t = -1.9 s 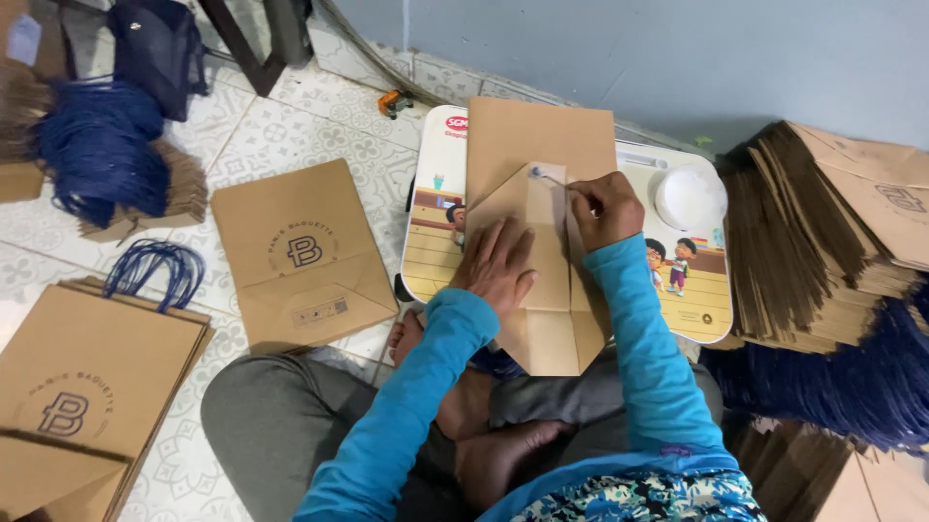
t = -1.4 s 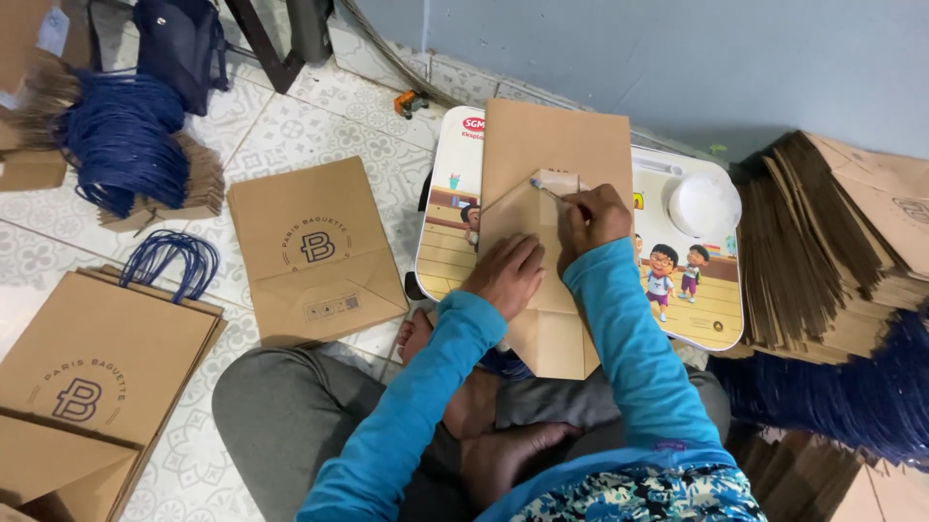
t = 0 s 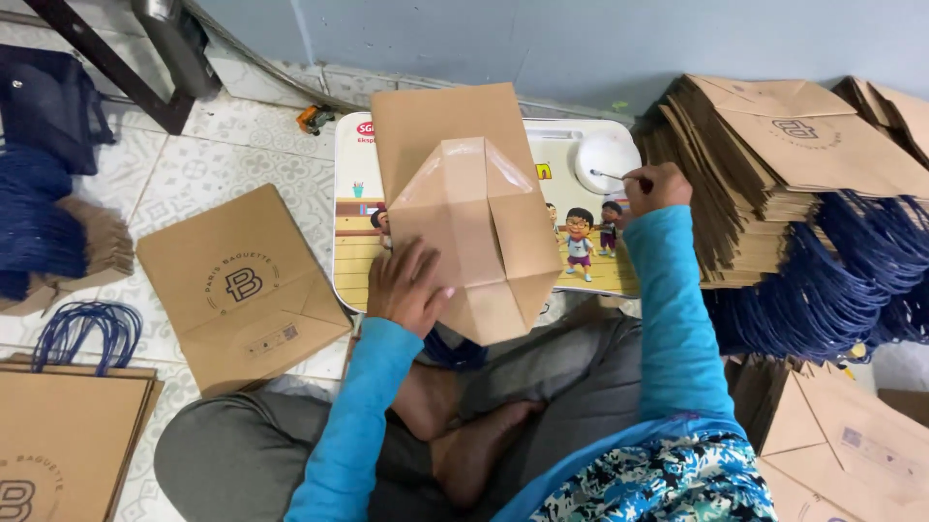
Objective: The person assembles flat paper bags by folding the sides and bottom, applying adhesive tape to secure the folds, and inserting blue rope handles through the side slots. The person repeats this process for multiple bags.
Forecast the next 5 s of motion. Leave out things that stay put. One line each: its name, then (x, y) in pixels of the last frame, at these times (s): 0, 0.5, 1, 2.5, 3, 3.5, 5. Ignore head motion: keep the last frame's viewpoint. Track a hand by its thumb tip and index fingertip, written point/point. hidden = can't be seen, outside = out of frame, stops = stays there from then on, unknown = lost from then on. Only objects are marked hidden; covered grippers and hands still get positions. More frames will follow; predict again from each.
small glue brush: (611, 175) (571, 192) (496, 245) (493, 211) (501, 208) (502, 214) (601, 161)
left hand: (449, 288)/(438, 254) (445, 285)/(435, 252) (460, 267)/(438, 258) (470, 264)/(448, 270) (530, 278)/(508, 271) (537, 284)/(527, 255) (544, 292)/(509, 268)
right hand: (632, 186)/(628, 183) (592, 193)/(589, 190) (520, 240)/(516, 236) (521, 209)/(511, 203) (533, 197)/(530, 194) (529, 202)/(525, 199) (614, 160)/(615, 159)

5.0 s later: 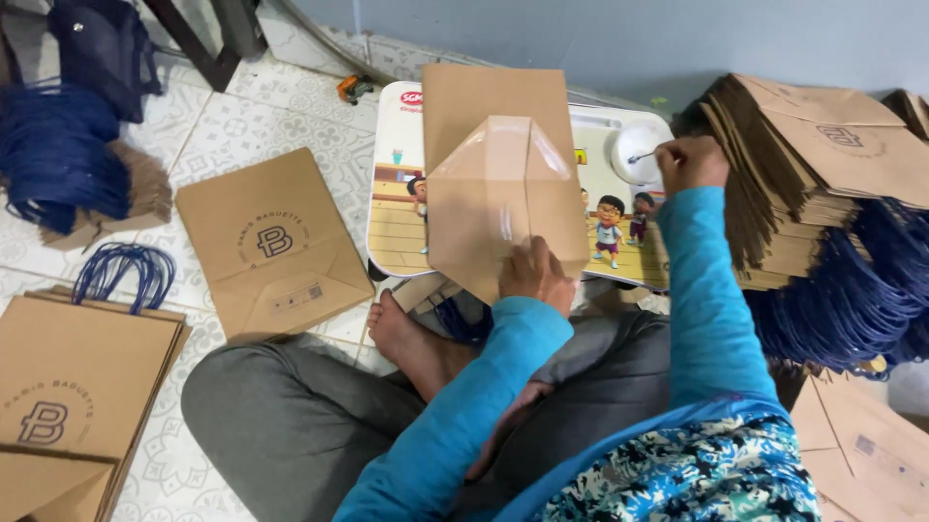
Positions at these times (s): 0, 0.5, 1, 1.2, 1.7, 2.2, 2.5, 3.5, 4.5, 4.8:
small glue brush: (647, 155) (647, 163) (595, 248) (590, 259) (590, 265) (541, 289) (542, 293) (520, 280) (487, 256) (532, 286)
left hand: (575, 279)/(541, 252) (477, 265)/(466, 230) (472, 260)/(466, 228) (472, 263)/(469, 233) (470, 266)/(469, 234) (467, 270)/(471, 235) (480, 293)/(472, 233) (488, 289)/(469, 233) (490, 285)/(457, 212) (490, 285)/(460, 211)
right hand: (661, 156)/(662, 155) (673, 166)/(675, 169) (625, 249)/(629, 242) (616, 262)/(618, 254) (612, 269)/(611, 262) (563, 293)/(563, 283) (561, 296)/(561, 288) (541, 277)/(540, 271) (508, 255)/(506, 253) (558, 287)/(553, 279)

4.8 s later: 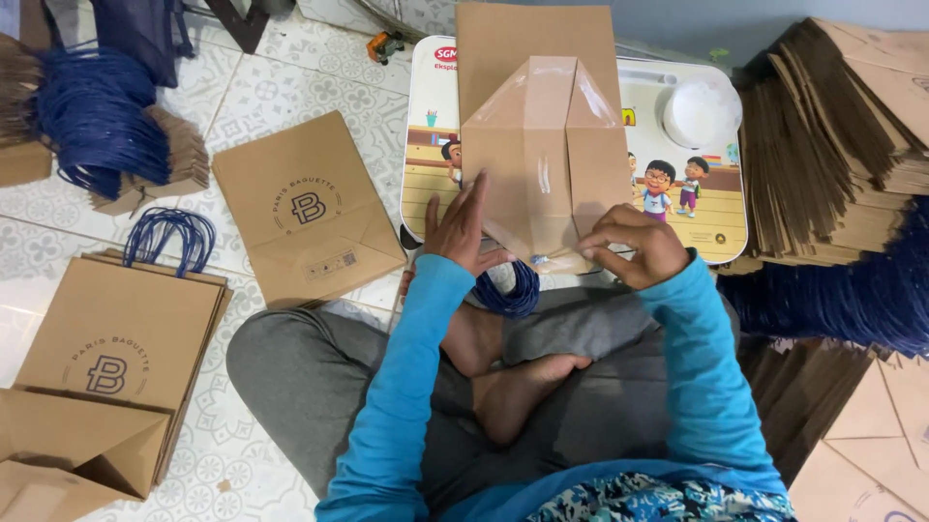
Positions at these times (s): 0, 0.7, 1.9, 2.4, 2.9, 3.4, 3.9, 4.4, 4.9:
brown paper bag: (543, 133) (541, 140) (527, 111) (537, 134) (529, 130) (542, 119) stops
small glue brush: (559, 254) (716, 130) (716, 130) (716, 130) (716, 130) (716, 130) (716, 130) (716, 130) (706, 118)
blue rope handle with paper strip: hidden hidden hidden hidden hidden hidden (479, 258) (607, 193) (583, 153)
blue rope handle with paper strip: hidden hidden hidden hidden hidden hidden hidden (609, 201) (592, 147)
left hand: (515, 253)/(483, 176) (476, 172)/(501, 137) (530, 186)/(524, 144) (448, 135)/(431, 97) (452, 168)/(464, 133) (465, 281)/(442, 248) (470, 289)/(448, 256) (538, 300)/(494, 241) (558, 207)/(535, 166)
right hand: (586, 255)/(581, 247) (650, 272)/(626, 264) (561, 163)/(555, 131) (519, 214)/(523, 174) (556, 216)/(572, 181) (513, 278)/(516, 257) (521, 267)/(527, 254) (638, 239)/(647, 223) (727, 129)/(736, 124)

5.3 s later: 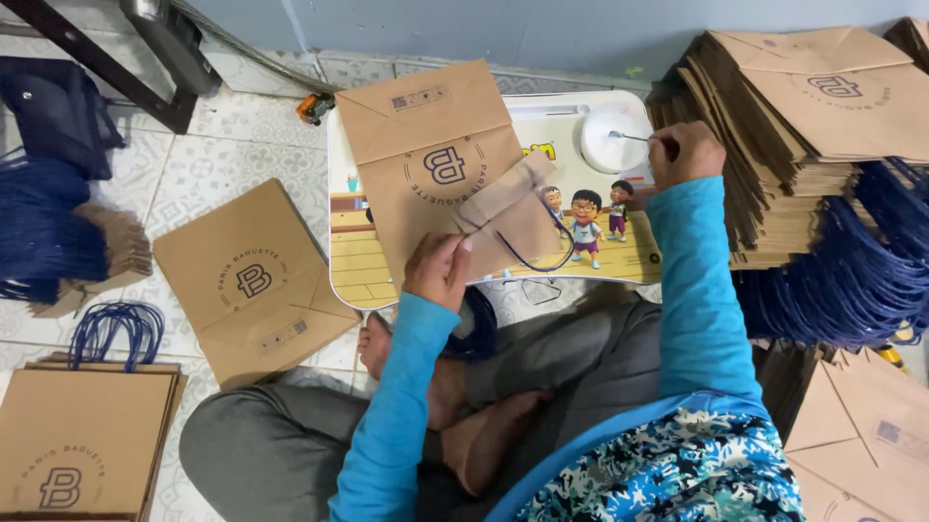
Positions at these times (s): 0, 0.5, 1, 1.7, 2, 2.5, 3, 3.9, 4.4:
small glue brush: (631, 138) (591, 217) (510, 266) (550, 229) (531, 244) (506, 260) (507, 269) (593, 197) (532, 197)
blue rope handle with paper strip: (499, 197) (508, 240) (507, 241) (506, 245) (505, 243) (509, 239) (512, 238) (471, 226) (436, 212)
left hand: (470, 244)/(468, 243) (474, 269)/(473, 251) (470, 269)/(472, 250) (468, 272)/(471, 251) (470, 270)/(472, 248) (464, 270)/(471, 242) (464, 270)/(472, 241) (427, 261)/(432, 232) (500, 246)/(482, 222)
right hand: (653, 144)/(655, 141) (608, 216)/(603, 213) (530, 277)/(527, 270) (567, 250)/(560, 247) (549, 260)/(543, 256) (530, 280)/(522, 272) (531, 288)/(524, 284) (606, 222)/(611, 212) (555, 211)/(551, 204)

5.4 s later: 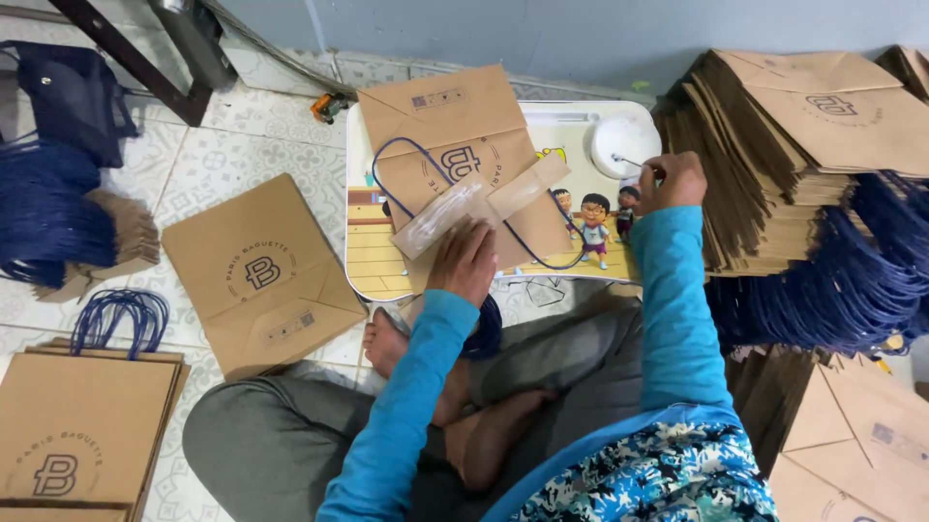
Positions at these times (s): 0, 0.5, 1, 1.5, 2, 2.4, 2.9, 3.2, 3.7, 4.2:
small glue brush: (631, 162) (631, 157) (555, 189) (537, 196) (502, 224) (511, 221) (555, 205) (518, 221) (518, 204) (637, 162)
blue rope handle with paper strip: (524, 188) (520, 192) (516, 195) (516, 194) (514, 195) (512, 195) (512, 195) stops
right hand: (649, 170)/(648, 171) (652, 175)/(652, 174) (572, 201)/(569, 198) (550, 213)/(551, 215) (518, 237)/(518, 235) (531, 231)/(533, 226) (568, 213)/(563, 209) (539, 238)/(539, 234) (531, 215)/(530, 215) (635, 172)/(654, 155)

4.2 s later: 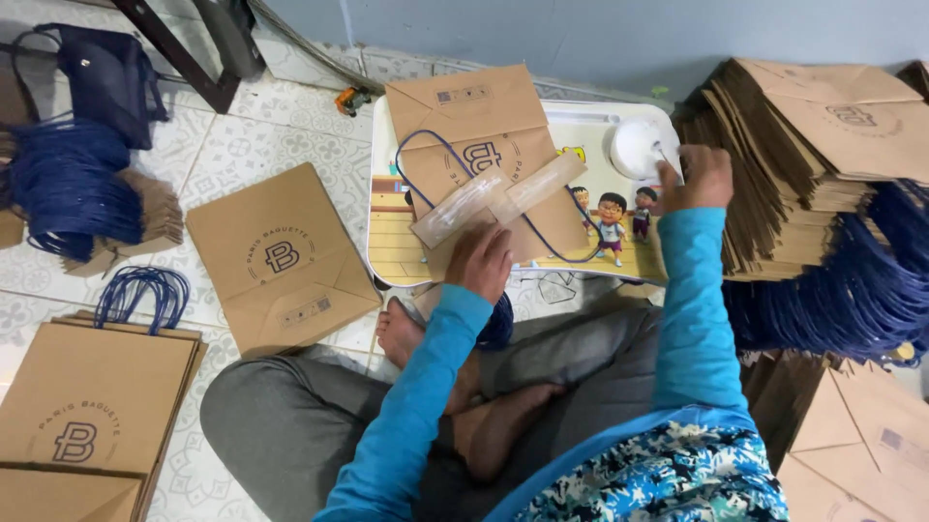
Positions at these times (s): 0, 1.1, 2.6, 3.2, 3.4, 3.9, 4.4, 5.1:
brown paper bag: (480, 164) (494, 171) (496, 173) stops
blue rope handle with paper strip: (537, 187) (539, 293) (491, 328) (512, 278) (518, 270) (528, 259) stops
left hand: (510, 249)/(508, 231) (471, 269)/(472, 249) (488, 262)/(490, 248) (487, 241)/(484, 240) (492, 244)/(487, 245) (491, 244)/(491, 246) (497, 249)/(497, 251) (499, 252)/(496, 253)
right hand: (659, 169)/(678, 153) (585, 309)/(585, 300) (547, 338)/(548, 330) (572, 310)/(576, 306) (575, 299)/(578, 295) (570, 289)/(575, 283) (569, 292)/(568, 292) (566, 293)/(566, 293)

